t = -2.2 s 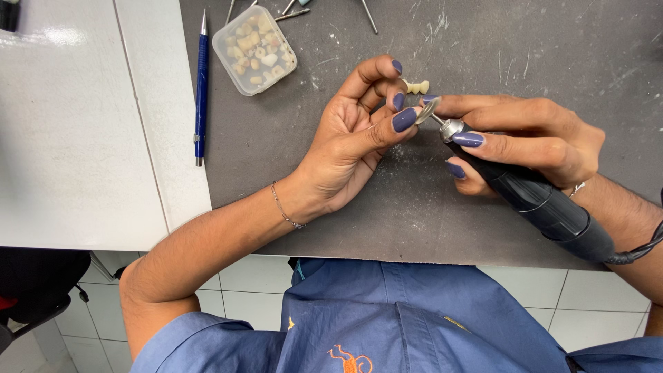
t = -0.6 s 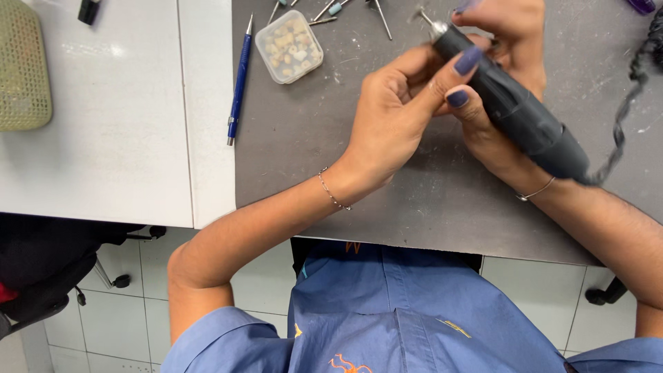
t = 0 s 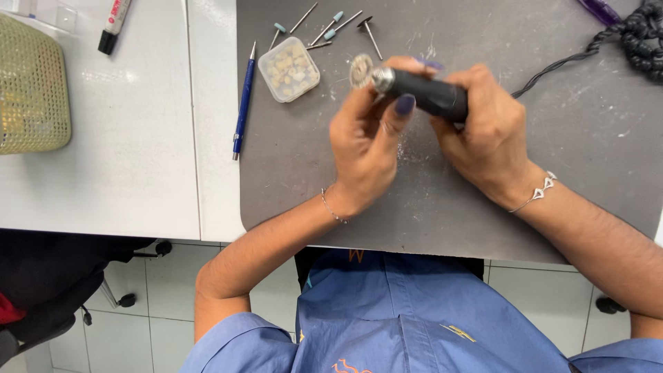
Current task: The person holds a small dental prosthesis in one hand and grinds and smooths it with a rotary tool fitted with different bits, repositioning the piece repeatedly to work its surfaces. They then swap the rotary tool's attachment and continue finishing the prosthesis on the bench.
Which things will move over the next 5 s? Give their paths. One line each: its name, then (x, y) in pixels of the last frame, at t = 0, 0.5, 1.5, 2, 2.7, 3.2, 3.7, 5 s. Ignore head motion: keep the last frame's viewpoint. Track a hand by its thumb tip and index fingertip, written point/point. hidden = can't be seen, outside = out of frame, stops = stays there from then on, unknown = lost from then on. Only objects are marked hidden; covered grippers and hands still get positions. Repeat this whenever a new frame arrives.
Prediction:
black rotary handpiece: (440, 99) (406, 148) (433, 238) (432, 234) (413, 173) (442, 125) (443, 100) (439, 87)
metal cutting disc bit: (363, 72) (336, 106) (422, 323) (420, 315) (390, 170) (398, 52) hidden (312, 31)
clear plastic box of teeth: (289, 69) (289, 69) (289, 69) (289, 69) (289, 69) (289, 69) (289, 69) (289, 84)
left hand: (402, 99)/(406, 76) (400, 102)/(378, 136) (452, 307)/(446, 289) (456, 293)/(428, 275) (440, 196)/(413, 185) (393, 84)/(404, 44) (302, 17)/outside (301, 98)/(289, 13)
right hand: (428, 105)/(448, 80) (413, 180)/(418, 161) (412, 196)/(440, 193) (430, 217)/(446, 193) (447, 216)/(457, 207) (428, 191)/(460, 187) (431, 164)/(451, 168) (428, 150)/(445, 158)

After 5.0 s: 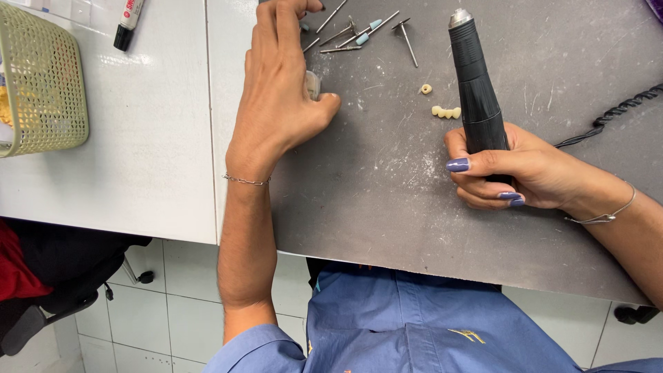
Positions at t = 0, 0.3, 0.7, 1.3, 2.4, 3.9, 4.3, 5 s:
black rotary handpiece: (478, 95) (476, 94) (475, 93) (473, 95) (532, 81) (515, 91) (458, 148) (440, 123)
blue cone grinding bit: hidden hidden hidden hidden (432, 103) (421, 119) (354, 178) (321, 126)
clear plastic box of teeth: (312, 87) (287, 106) stops
left hand: (323, 100)/(315, 10) (287, 67)/outside (302, 54)/(297, 6) (290, 33)/outside (401, 113)/(400, 74) (418, 135)/(409, 113) (447, 164)/(472, 132) (431, 149)/(433, 104)
right hand: (460, 164)/(478, 174) (459, 162)/(477, 173) (458, 160)/(476, 172) (456, 160)/(470, 169) (535, 69)/(529, 69) (514, 91)/(501, 78) (454, 145)/(476, 110) (455, 145)/(464, 97)

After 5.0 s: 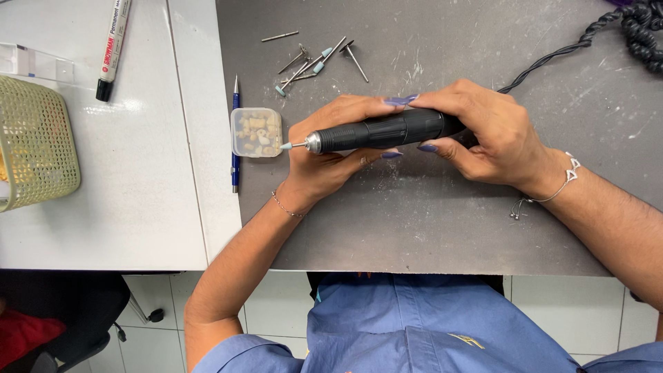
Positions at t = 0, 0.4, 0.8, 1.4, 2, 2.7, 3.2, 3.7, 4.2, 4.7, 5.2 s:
black rotary handpiece: (399, 128) (388, 124) (356, 77) (438, 184) (513, 149) (513, 161) (505, 170) (507, 191) (525, 214) (522, 206) (537, 212)
small single tooth crown: (379, 99) (379, 99) (379, 99) (379, 99) (379, 99) hidden hidden (378, 121) (389, 133) (393, 139) (404, 158)
blue cone grinding bit: (291, 145) (279, 145) (243, 96) (365, 108) (427, 55) (421, 75) (421, 85) (418, 125) (422, 150) (418, 154) (421, 158)
left hand: (395, 153)/(387, 112) (394, 144)/(374, 111) (319, 93)/(336, 71) (412, 162)/(424, 156) (331, 77)/(328, 35) (379, 111)/(399, 83) (383, 119)/(390, 110) (367, 121)/(381, 110) (376, 132)/(382, 108) (384, 144)/(383, 91) (393, 163)/(401, 100)
right hand: (418, 147)/(417, 102) (415, 126)/(425, 96) (408, 192)/(419, 174) (402, 201)/(412, 171) (439, 136)/(477, 102) (459, 146)/(478, 113) (440, 155)/(468, 134) (440, 178)/(457, 158) (436, 191)/(458, 179) (438, 196)/(450, 168) (447, 203)/(455, 172)

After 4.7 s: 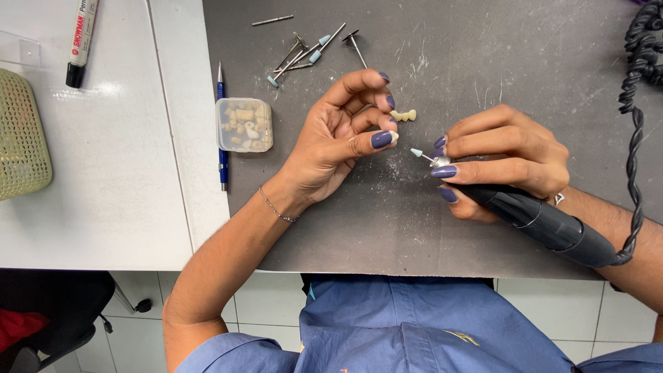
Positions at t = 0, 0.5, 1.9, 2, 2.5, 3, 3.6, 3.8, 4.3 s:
black rotary handpiece: (528, 212) (544, 219) (537, 216) (537, 216) (536, 215) (541, 212) stops
small single tooth crown: (394, 137) (405, 158) (399, 154) stops
left hand: (383, 142)/(383, 85) (393, 162)/(402, 96) (389, 162)/(398, 100) (389, 161)/(399, 99) (389, 161)/(397, 101) stops
right hand: (439, 199)/(454, 170) (449, 206)/(459, 175) (439, 201)/(444, 176) (437, 196)/(444, 173) (441, 197)/(444, 172) (442, 191)/(445, 169) (446, 183)/(449, 167) stops

